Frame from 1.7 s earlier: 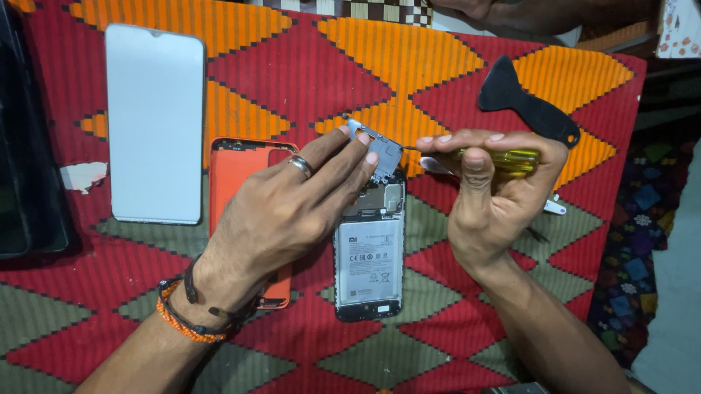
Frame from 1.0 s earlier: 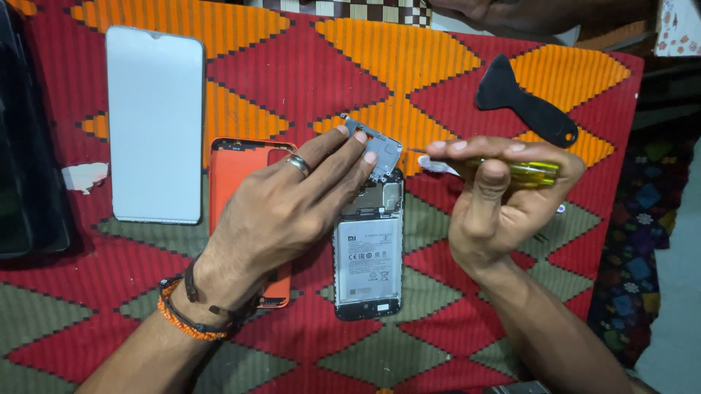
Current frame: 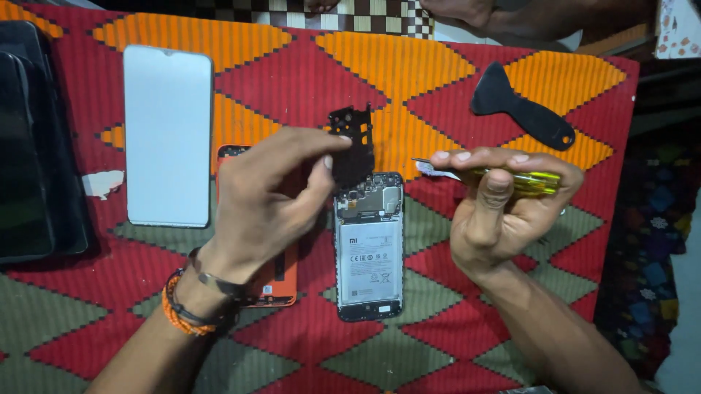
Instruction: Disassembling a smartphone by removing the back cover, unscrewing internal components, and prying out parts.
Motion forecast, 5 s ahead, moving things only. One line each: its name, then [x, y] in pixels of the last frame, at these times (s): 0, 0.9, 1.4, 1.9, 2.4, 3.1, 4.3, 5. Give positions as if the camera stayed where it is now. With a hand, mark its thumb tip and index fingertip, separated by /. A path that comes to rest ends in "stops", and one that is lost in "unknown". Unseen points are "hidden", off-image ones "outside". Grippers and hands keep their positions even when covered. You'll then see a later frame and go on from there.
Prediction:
yellow-handled screwdriver: [493, 177] [479, 191] [466, 185] [469, 185] [470, 185] [472, 182] [463, 176] [467, 180]
black and grey motherboard cover plate: [350, 147] [365, 176] [356, 171] [357, 174] [360, 177] [365, 179] stops
left hand: [327, 162]/[343, 143] [369, 183]/[375, 150] [378, 190]/[374, 171] [364, 211]/[376, 170] [365, 217]/[373, 167] [368, 224]/[371, 173] [367, 220]/[368, 175] [368, 216]/[370, 171]
right hand: [501, 167]/[522, 163] [476, 182]/[497, 174] [456, 177]/[474, 170] [457, 176]/[477, 168] [463, 175]/[481, 170] [460, 175]/[481, 167] [452, 171]/[473, 161] [462, 174]/[482, 166]

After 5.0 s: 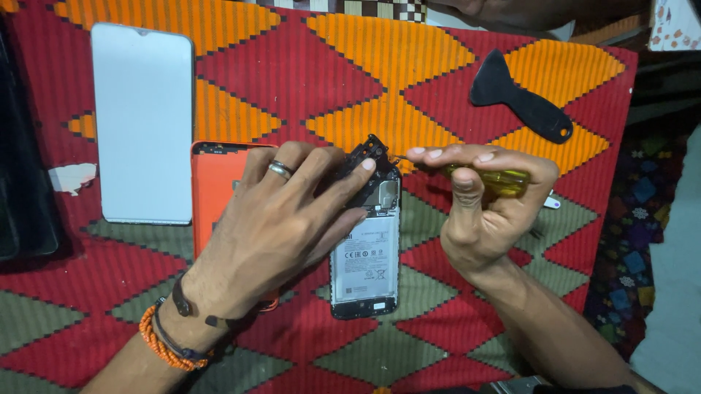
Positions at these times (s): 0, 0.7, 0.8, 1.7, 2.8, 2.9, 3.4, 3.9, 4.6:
yellow-handled screwdriver: [471, 174] [473, 174] [469, 173] [465, 172] [472, 168] [474, 170] [478, 183] [488, 192] [519, 196]
black and grey motherboard cover plate: [365, 169] [367, 175] [367, 176] [335, 133] [269, 93] [239, 78] [115, 169] [244, 112] [247, 109]
left hand: [364, 212]/[366, 164] [354, 202]/[365, 167] [351, 203]/[365, 170] [319, 171]/[320, 128] [253, 137]/[253, 94] [224, 128]/[214, 81] [99, 204]/[71, 166] [290, 134]/[291, 83] [399, 141]/[386, 137]
right hand: [466, 168]/[487, 160] [471, 173]/[495, 163] [466, 169]/[492, 160] [459, 162]/[480, 153] [468, 163]/[488, 152] [469, 165]/[489, 154] [477, 174]/[496, 167] [488, 182]/[504, 173] [520, 187]/[536, 179]

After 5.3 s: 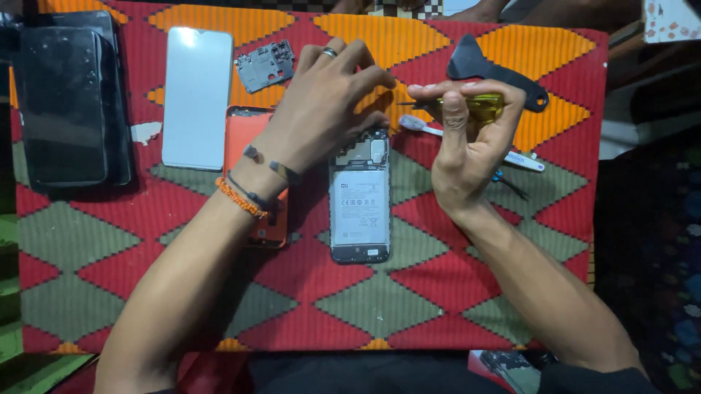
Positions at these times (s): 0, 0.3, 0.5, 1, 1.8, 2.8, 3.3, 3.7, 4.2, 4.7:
yellow-handled screwdriver: [456, 106] [460, 107] [460, 108] [459, 108] [464, 108] [470, 105] [480, 159] [443, 236] [417, 246] [404, 249]
left hand: [387, 120]/[390, 85] [376, 92]/[376, 70] [386, 117]/[385, 78] [383, 99]/[378, 73] [373, 69]/[367, 61] [351, 225]/[359, 161] [332, 232]/[329, 173] [334, 253]/[334, 205] [339, 255]/[336, 202] [332, 260]/[329, 207]
right hand: [451, 95]/[465, 91] [455, 96]/[467, 92] [455, 94]/[465, 91] [454, 93]/[466, 92] [458, 95]/[469, 91] [468, 94]/[481, 88] [486, 146]/[495, 134] [436, 245]/[444, 229] [420, 249]/[421, 244] [402, 253]/[412, 244]

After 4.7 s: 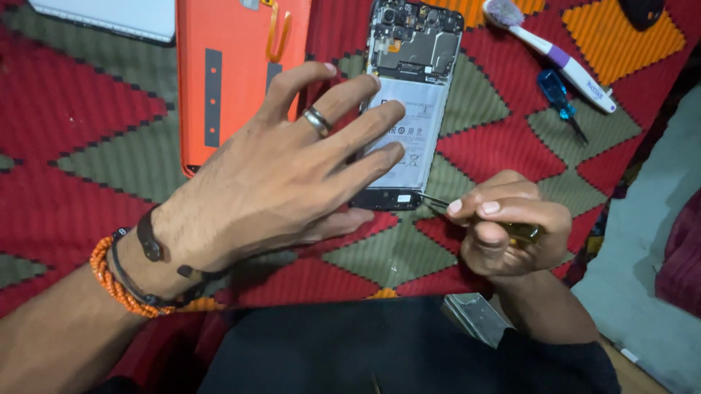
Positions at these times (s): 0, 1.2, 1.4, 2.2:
yellow-handled screwdriver: [489, 221] [476, 238] stops
left hand: [360, 217]/[380, 147] [361, 228]/[377, 162] [364, 231]/[385, 160] [364, 230]/[383, 161]
right hand: [490, 230]/[497, 215] [477, 254]/[514, 241] [481, 282]/[504, 240] [494, 246]/[523, 244]

